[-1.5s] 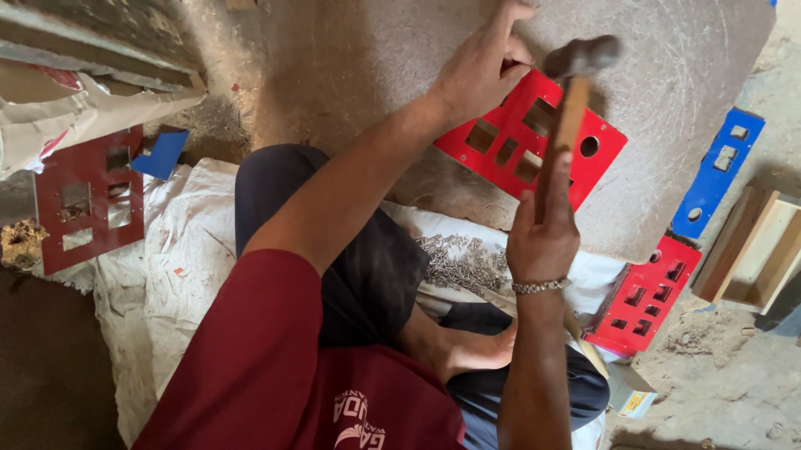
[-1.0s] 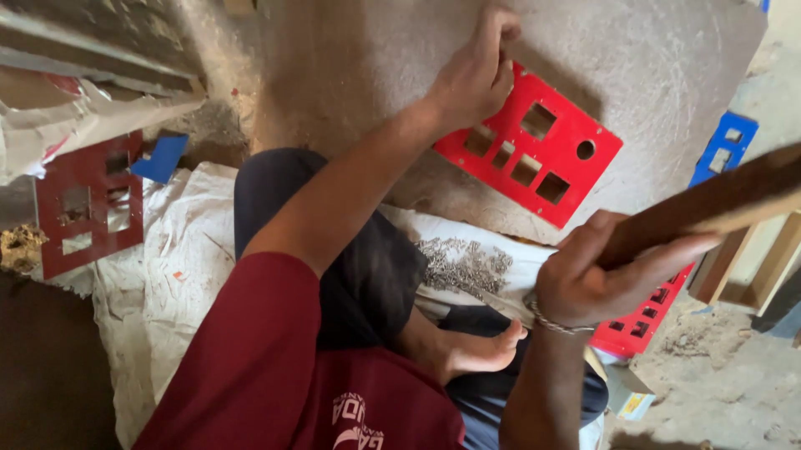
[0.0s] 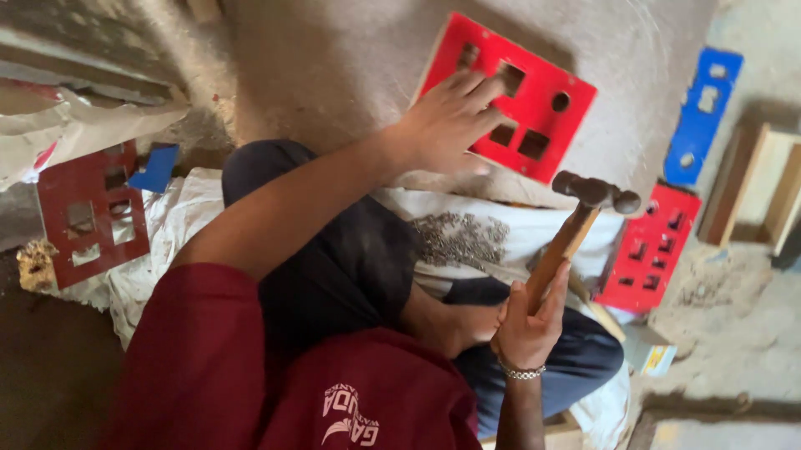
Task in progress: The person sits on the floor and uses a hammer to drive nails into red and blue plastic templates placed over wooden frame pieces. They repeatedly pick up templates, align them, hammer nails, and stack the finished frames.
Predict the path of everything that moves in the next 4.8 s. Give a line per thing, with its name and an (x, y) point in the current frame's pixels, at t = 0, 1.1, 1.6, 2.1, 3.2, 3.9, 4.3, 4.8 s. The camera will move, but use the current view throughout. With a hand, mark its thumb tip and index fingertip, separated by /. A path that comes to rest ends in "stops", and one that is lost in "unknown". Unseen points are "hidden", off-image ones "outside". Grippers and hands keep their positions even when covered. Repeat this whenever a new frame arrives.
ball-peen hammer with wooden handle: (569, 238) (774, 404) (666, 214) (615, 234) (582, 242) (571, 254) (571, 231) (584, 230)
wooden box with red cutout faceplate: (507, 98) (498, 135) (497, 122) (490, 138) (513, 141) (523, 142) (542, 128) (532, 99)
left hand: (482, 148)/(495, 112) (501, 154)/(519, 116) (491, 139)/(513, 104) (495, 145)/(523, 107) (494, 208)/(506, 174) (464, 130)/(451, 99) (454, 146)/(473, 91) (464, 129)/(457, 69)
right hand: (514, 283)/(561, 257) (659, 336)/(751, 371) (584, 271)/(649, 260) (550, 280)/(607, 263) (555, 268)/(587, 245) (549, 271)/(582, 249) (547, 256)/(576, 235) (570, 247)/(580, 235)

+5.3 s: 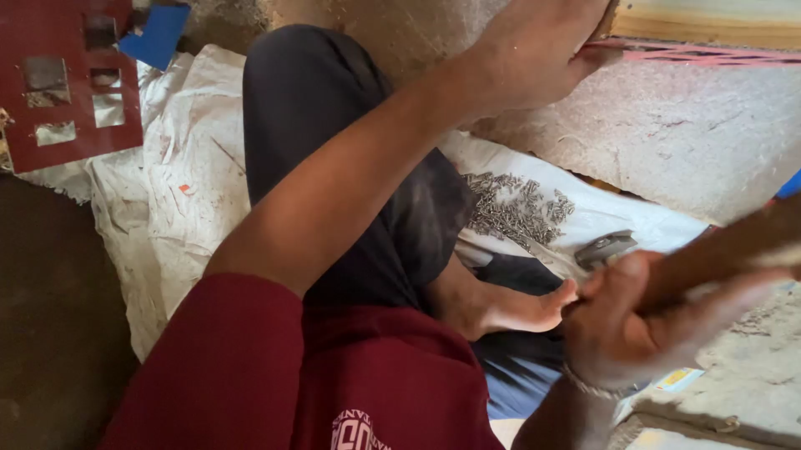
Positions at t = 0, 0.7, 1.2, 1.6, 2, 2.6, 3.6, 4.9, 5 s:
ball-peen hammer with wooden handle: (738, 250) (654, 124) (758, 272) (683, 229) (645, 265) (650, 173) (644, 249) (649, 227) (646, 227)
wooden box with red cutout faceplate: (707, 30) (717, 26) (731, 40) (732, 43) (721, 64) (706, 43) (637, 77) outside outside
left hand: (613, 49)/outside (593, 50)/outside (593, 52)/outside (593, 62)/outside (581, 86)/(595, 9) (570, 80)/(589, 15) (509, 151)/(580, 124) outside outside
right hand: (636, 261)/(761, 252) (600, 214)/(682, 190) (630, 226)/(742, 211) (583, 278)/(672, 257) (573, 305)/(648, 288) (575, 247)/(655, 219) (610, 270)/(654, 250) (618, 257)/(637, 233) (618, 255)/(622, 226)

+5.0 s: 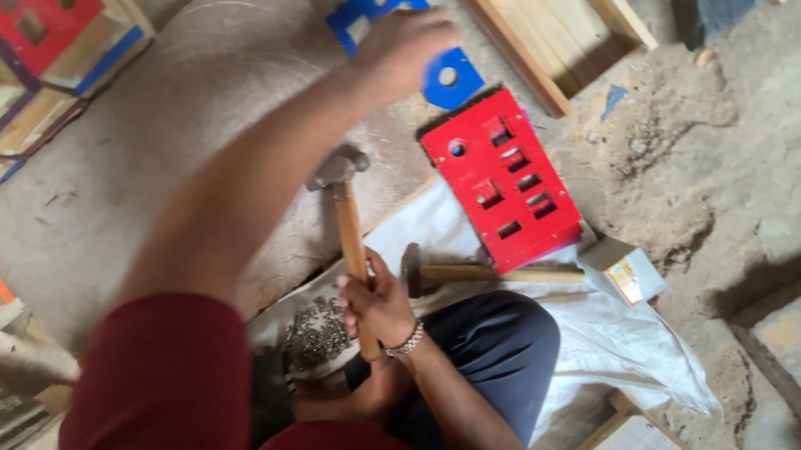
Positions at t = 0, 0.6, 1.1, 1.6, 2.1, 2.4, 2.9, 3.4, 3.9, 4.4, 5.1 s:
ball-peen hammer with wooden handle: (350, 234) (353, 237) (349, 245) (351, 246) (236, 304) (197, 305) (305, 351) (163, 319) (319, 253) (329, 229) (329, 229)
open wooden box frame: (557, 37) (526, 26) (168, 274) (172, 266) (131, 284) (140, 282) (153, 269) (226, 195) (219, 214) (188, 262) (168, 298)
red plastic cutout template: (502, 179) (502, 179) (502, 179) (502, 179) (502, 179) (502, 179) (502, 179) (502, 179) (502, 179) (484, 170) (339, 167)
left hand: (439, 64)/(449, 49) (477, 53)/(484, 39) (226, 309)/(213, 291) (147, 251)/(122, 237) (134, 288)/(113, 258) (139, 286)/(120, 261) (165, 305)/(74, 287) (198, 233)/(165, 228) (191, 241)/(204, 227) (238, 316)/(215, 290) (145, 309)/(128, 303)
right hand: (340, 283)/(351, 245) (351, 278)/(352, 260) (346, 287)/(345, 262) (353, 287)/(360, 250) (261, 405)/(274, 363) (245, 375)/(203, 349) (322, 407)/(323, 358) (202, 389)/(171, 364) (317, 325)/(341, 267) (449, 206)/(463, 194) (357, 258)/(351, 245)

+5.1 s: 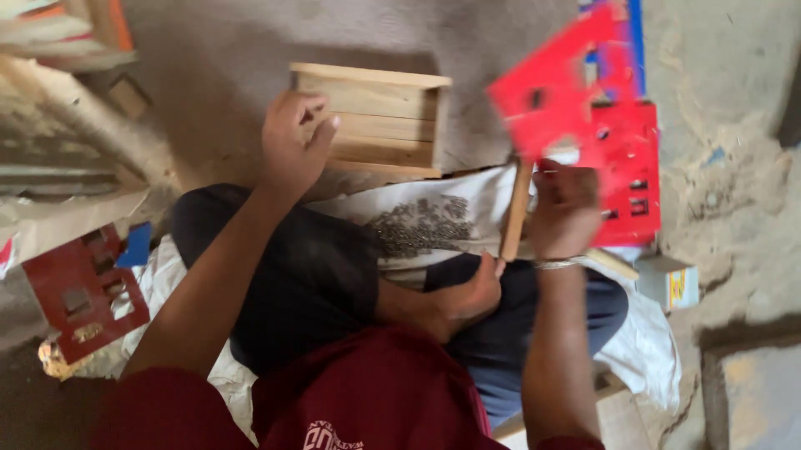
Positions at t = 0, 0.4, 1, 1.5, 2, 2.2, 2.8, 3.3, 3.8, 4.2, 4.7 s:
ball-peen hammer with wooden handle: (517, 200) (517, 200) (517, 200) (517, 200) (517, 200) (517, 200) (521, 154) (528, 158) (538, 149) (539, 136) (537, 130)
open wooden box frame: (369, 120) (376, 106) stops
red plastic cutout template: (566, 90) (366, 86) (364, 95) (377, 87) (381, 89) (382, 87) (378, 99) stops
left hand: (335, 118)/(323, 104) (298, 72)/(296, 59) (287, 54)/(288, 35) (295, 49)/(296, 50) (300, 91)/(303, 104) (297, 91)/(299, 100) (419, 229)/(419, 221) (428, 228)/(425, 226) (423, 149)/(425, 146) (413, 51)/(420, 39) (420, 46)/(426, 39)
right hand: (540, 176)/(548, 162) (374, 151)/(381, 125) (410, 162)/(413, 125) (418, 154)/(421, 125) (416, 141)/(429, 117) (412, 139)/(424, 118) (489, 208)/(535, 183) (500, 207)/(510, 201) (508, 200)/(517, 195) (514, 194)/(519, 191) (532, 183)/(523, 166)

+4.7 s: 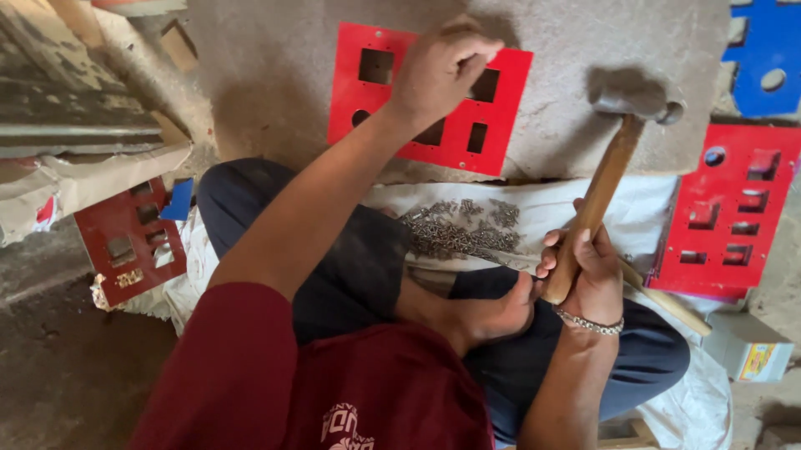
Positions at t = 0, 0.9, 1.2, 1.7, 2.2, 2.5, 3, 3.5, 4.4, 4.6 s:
ball-peen hammer with wooden handle: (607, 179) (523, 116) (528, 112) (519, 114) (613, 185) (558, 153) (578, 213) (582, 185) (589, 187) (589, 186)
open wooden box frame: (429, 105) (429, 105) (429, 105) (429, 105) (429, 105) (429, 105) (422, 122) (449, 120) (460, 110) (460, 110)
red plastic cutout template: (429, 100) (429, 100) (429, 100) (429, 100) (429, 100) (429, 100) (425, 115) (452, 112) (460, 105) (460, 105)
left hand: (486, 53)/(495, 46) (483, 56)/(469, 6) (483, 56)/(465, 8) (481, 55)/outside (462, 52)/(457, 12) (457, 48)/(450, 15) (333, 75)/(331, 76) (366, 112)/(371, 109) (439, 255)/(440, 253) (418, 191)/(421, 187)
right hand: (585, 234)/(580, 208) (506, 201)/(538, 160) (508, 202)/(539, 161) (507, 203)/(533, 162) (540, 202)/(567, 187) (525, 223)/(557, 199) (550, 250)/(586, 225) (554, 232)/(591, 211) stops

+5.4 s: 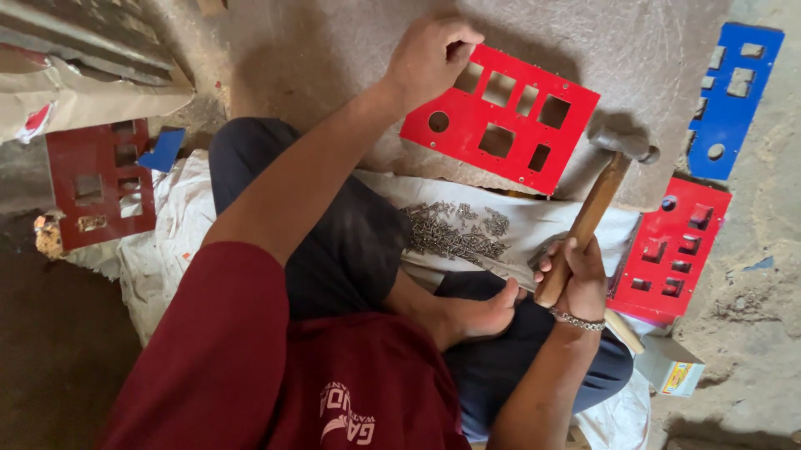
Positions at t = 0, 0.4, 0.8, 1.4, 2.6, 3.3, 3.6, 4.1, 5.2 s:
ball-peen hammer with wooden handle: (597, 204) (606, 191) (517, 127) (506, 93) (593, 119) (528, 132) (577, 225) (533, 261) (546, 324)
open wooden box frame: (499, 120) (499, 120) (499, 120) (499, 120) (499, 120) (499, 120) (499, 120) (560, 98) (453, 89)
red plastic cutout template: (501, 116) (501, 116) (501, 116) (501, 116) (501, 116) (501, 116) (501, 115) (563, 136) (462, 84)
left hand: (466, 47)/(475, 39) (470, 50)/(475, 47) (467, 52)/outside (464, 49)/outside (447, 49)/outside (443, 51)/(445, 9) (449, 105)/(413, 78) (550, 132)/(587, 18) (416, 104)/(419, 91)
right hand: (572, 241)/(567, 238) (542, 243)/(589, 218) (490, 201)/(524, 161) (486, 169)/(511, 121) (490, 168)/(526, 132) (491, 207)/(528, 173) (528, 263)/(580, 240) (495, 301)/(543, 270) (506, 363)/(556, 332)

